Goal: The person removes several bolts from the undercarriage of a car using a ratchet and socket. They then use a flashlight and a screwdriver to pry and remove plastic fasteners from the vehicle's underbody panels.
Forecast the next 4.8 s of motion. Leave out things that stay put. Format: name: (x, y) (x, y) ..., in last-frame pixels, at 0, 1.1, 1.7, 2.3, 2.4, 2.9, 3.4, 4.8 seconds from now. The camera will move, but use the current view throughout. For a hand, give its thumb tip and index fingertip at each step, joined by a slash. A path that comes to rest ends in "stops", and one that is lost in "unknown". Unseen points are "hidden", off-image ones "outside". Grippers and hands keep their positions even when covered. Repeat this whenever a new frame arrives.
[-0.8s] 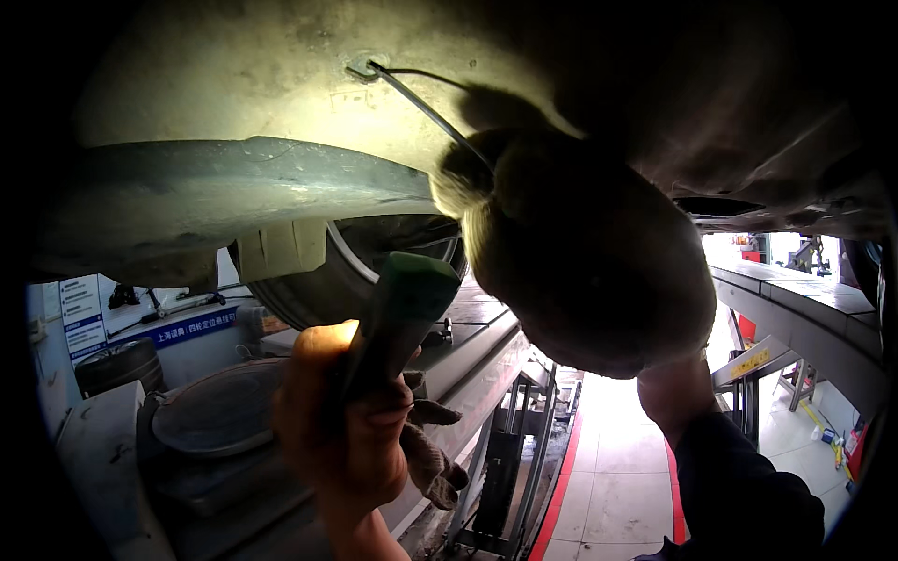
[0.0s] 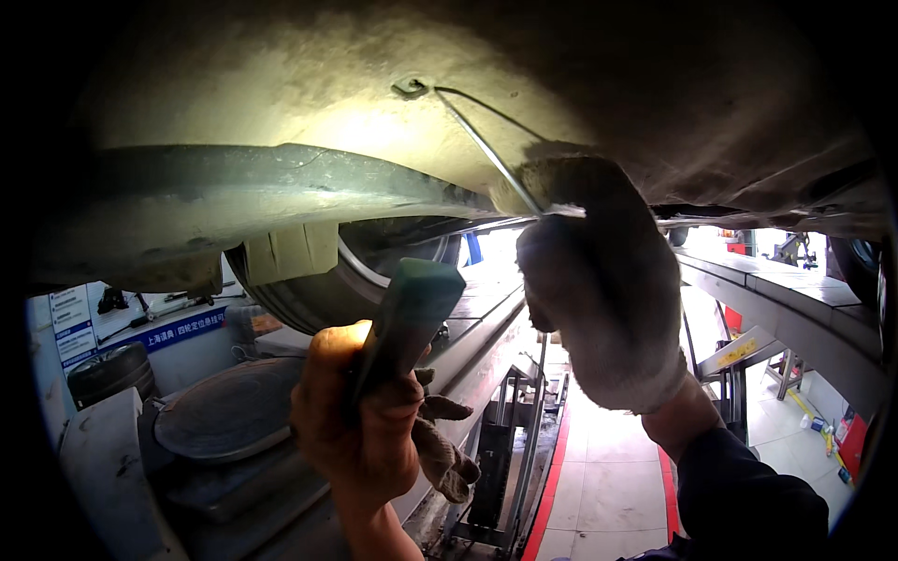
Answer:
green and black flashlight: (404, 325) (386, 299) (411, 186) (420, 170) (421, 170) (375, 199) (372, 173) (351, 170)
screwdriver with dark green handle: (536, 209) (526, 167) (544, 189) (575, 169) (587, 163) (598, 195) (591, 162) (497, 188)
loose gray work glove: (439, 442) (440, 432) (601, 378) (631, 343) (640, 342) (611, 384) (628, 356) (551, 410)
left hand: (396, 381)/(385, 341) (381, 345)/(395, 308) (479, 155)/(505, 189) (490, 132)/(533, 184) (489, 126)/(531, 162) (452, 144)/(488, 133) (453, 125)/(515, 130) (446, 148)/(493, 163)
right hand: (538, 235)/(520, 194) (531, 243)/(513, 205) (574, 221)/(556, 152) (632, 262)/(623, 199) (646, 258)/(643, 187) (649, 301)/(632, 230) (668, 246)/(645, 182) (502, 274)/(509, 246)

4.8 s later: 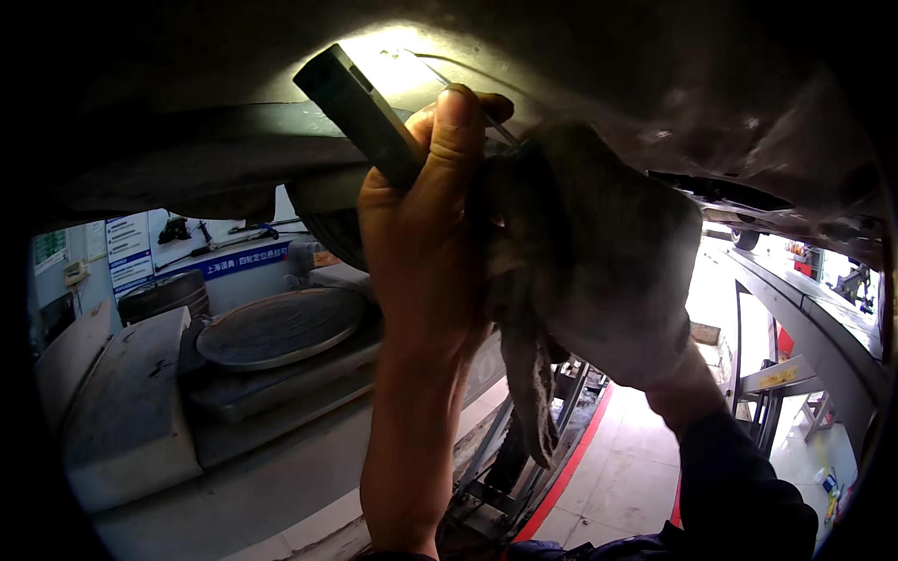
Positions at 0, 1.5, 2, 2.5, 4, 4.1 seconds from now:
green and black flashlight: (365, 119) (281, 72) (217, 52) (244, 109) hidden hidden
screwdriver with dark green handle: (511, 140) (389, 144) (387, 84) (386, 182) hidden hidden
loose gray work glove: (525, 358) (348, 349) (351, 439) (346, 366) (399, 374) (375, 401)
left hand: (445, 101)/(498, 115) (403, 95)/(390, 140) (400, 105)/(389, 137) (415, 125)/(386, 157) (219, 156)/(293, 123) (206, 164)/(283, 130)
right hand: (509, 221)/(520, 195) (414, 162)/(360, 192) (427, 169)/(357, 200) (392, 193)/(345, 176) (296, 234)/(277, 171) (277, 247)/(264, 186)

